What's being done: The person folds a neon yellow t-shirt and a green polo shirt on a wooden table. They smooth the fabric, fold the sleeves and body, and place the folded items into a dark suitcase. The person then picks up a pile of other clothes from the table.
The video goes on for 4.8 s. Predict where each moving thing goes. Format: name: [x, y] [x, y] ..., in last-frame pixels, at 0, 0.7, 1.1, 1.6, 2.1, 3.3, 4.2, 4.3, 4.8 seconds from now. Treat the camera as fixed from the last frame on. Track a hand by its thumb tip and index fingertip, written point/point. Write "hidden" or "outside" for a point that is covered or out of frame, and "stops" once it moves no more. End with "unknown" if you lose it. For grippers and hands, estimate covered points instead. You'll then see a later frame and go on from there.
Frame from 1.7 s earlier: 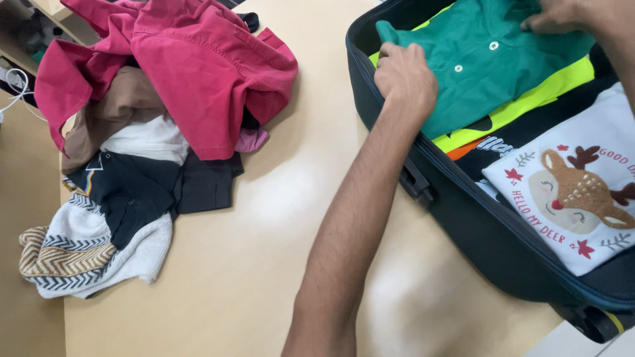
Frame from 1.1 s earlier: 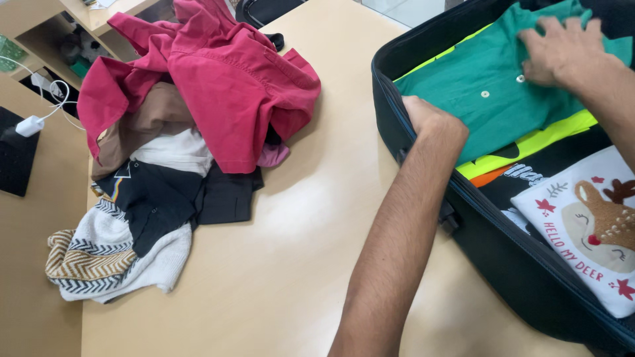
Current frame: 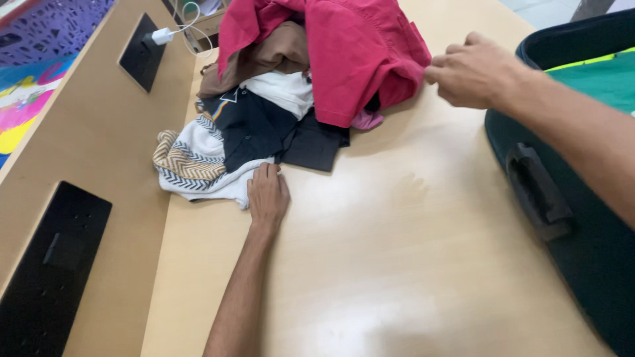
white patterned knit sweater: [203, 167] [203, 167] [203, 167] [203, 167] [203, 167] [236, 200] [252, 232] [252, 232] [264, 232]
black t-shirt with prism print: [248, 124] [248, 124] [248, 124] [248, 124] [248, 124] [250, 133] [256, 145] [252, 147] [242, 146]
left hand: [280, 177]/[278, 169] [273, 178]/[254, 165] [275, 173]/[250, 164] [276, 177]/[267, 165] [278, 152]/[277, 154] [299, 239]/[291, 246] [320, 289]/[296, 300] [289, 243]/[270, 252] [258, 194]/[241, 192]
right hand: [443, 87]/[440, 79] [312, 168]/[315, 154] [309, 174]/[315, 155] [309, 174]/[314, 156] [309, 174]/[315, 156] [292, 178]/[280, 160] [293, 181]/[286, 161] [292, 178]/[287, 160] [251, 192]/[245, 183]

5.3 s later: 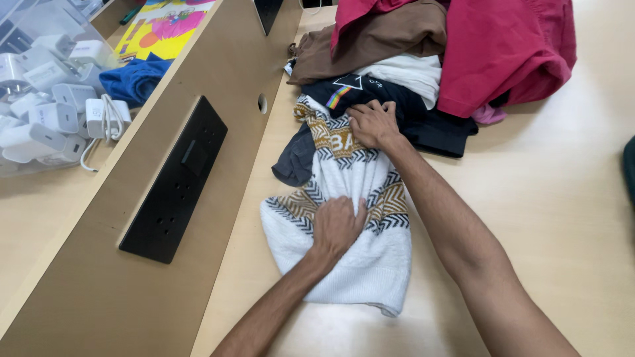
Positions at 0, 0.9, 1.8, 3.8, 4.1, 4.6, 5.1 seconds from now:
white patterned knit sweater: [345, 206] [360, 235] [377, 237] [382, 236] [385, 247] [392, 281] [395, 274]
black t-shirt with prism print: [362, 97] [354, 103] [358, 110] [328, 93] [332, 99] [325, 109] [311, 115]
off-white drawstring shorts: [409, 75] [409, 75] [409, 75] [394, 75] [414, 81] [403, 105] [402, 128]
brown garment: [369, 42] [369, 42] [369, 42] [301, 88] stops
dark grey garment: [295, 159] [295, 159] [344, 172] hidden hidden [365, 157] [365, 157]
left hand: [363, 199]/[349, 212] [358, 234]/[348, 238] [352, 183]/[341, 163] [374, 171]/[365, 147] [373, 171]/[366, 147] [375, 164]/[373, 139] [374, 156]/[396, 141]
right hand: [352, 121]/[349, 113] [346, 133]/[344, 126] [390, 175]/[388, 164] [395, 62]/[401, 57] [372, 177]/[382, 149] [377, 337]/[393, 319] [401, 203]/[415, 175]

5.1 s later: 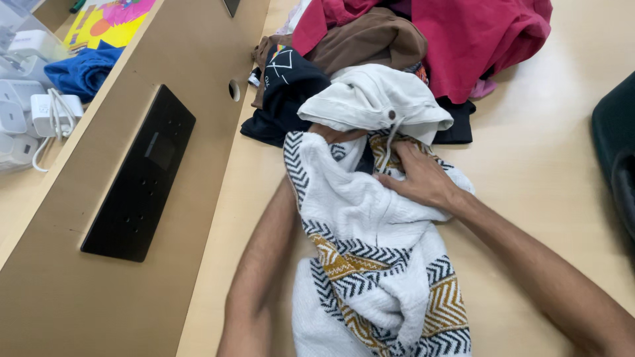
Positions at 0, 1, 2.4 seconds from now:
white patterned knit sweater: [377, 248] [397, 229] [395, 245]
off-white drawstring shorts: [375, 101] [338, 54] [336, 61]
brown garment: [362, 42] [363, 22] [366, 30]
left hand: [350, 134]/[371, 116] [342, 89]/[334, 67] [346, 92]/[332, 70]
right hand: [378, 177]/[391, 149] [395, 219]/[393, 216] [384, 207]/[393, 194]

